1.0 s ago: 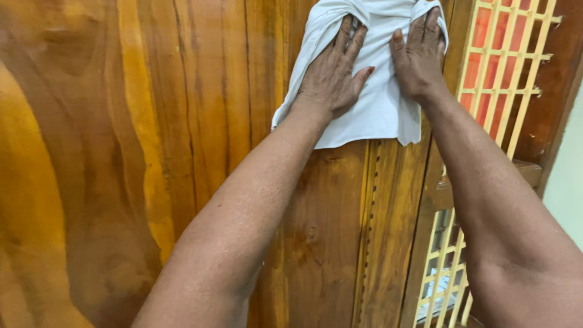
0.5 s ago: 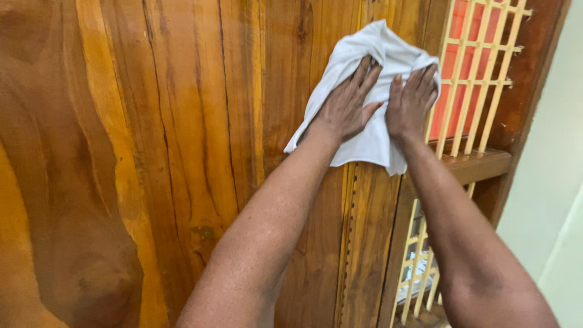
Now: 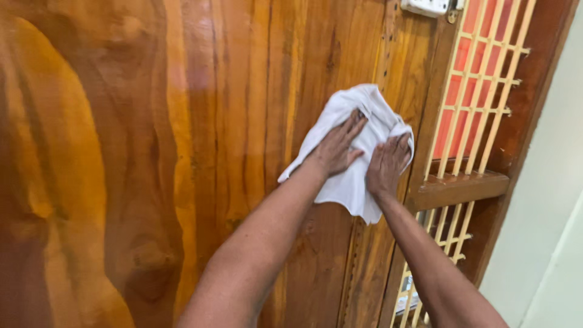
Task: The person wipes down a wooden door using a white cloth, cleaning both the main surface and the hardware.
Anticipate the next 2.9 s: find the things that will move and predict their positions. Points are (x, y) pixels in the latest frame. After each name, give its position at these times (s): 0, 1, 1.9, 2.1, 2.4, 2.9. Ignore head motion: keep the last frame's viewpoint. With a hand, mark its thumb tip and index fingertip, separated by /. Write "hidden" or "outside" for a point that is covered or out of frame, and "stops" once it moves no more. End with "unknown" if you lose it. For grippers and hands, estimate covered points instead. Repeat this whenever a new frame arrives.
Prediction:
white cloth: (361, 153) (184, 82) outside outside outside (73, 150)
left hand: (365, 154)/(363, 116) (183, 76)/(155, 15) outside outside outside (63, 154)/(15, 104)
right hand: (378, 143)/(397, 129) (192, 70)/(214, 30) outside outside outside (83, 142)/(93, 91)

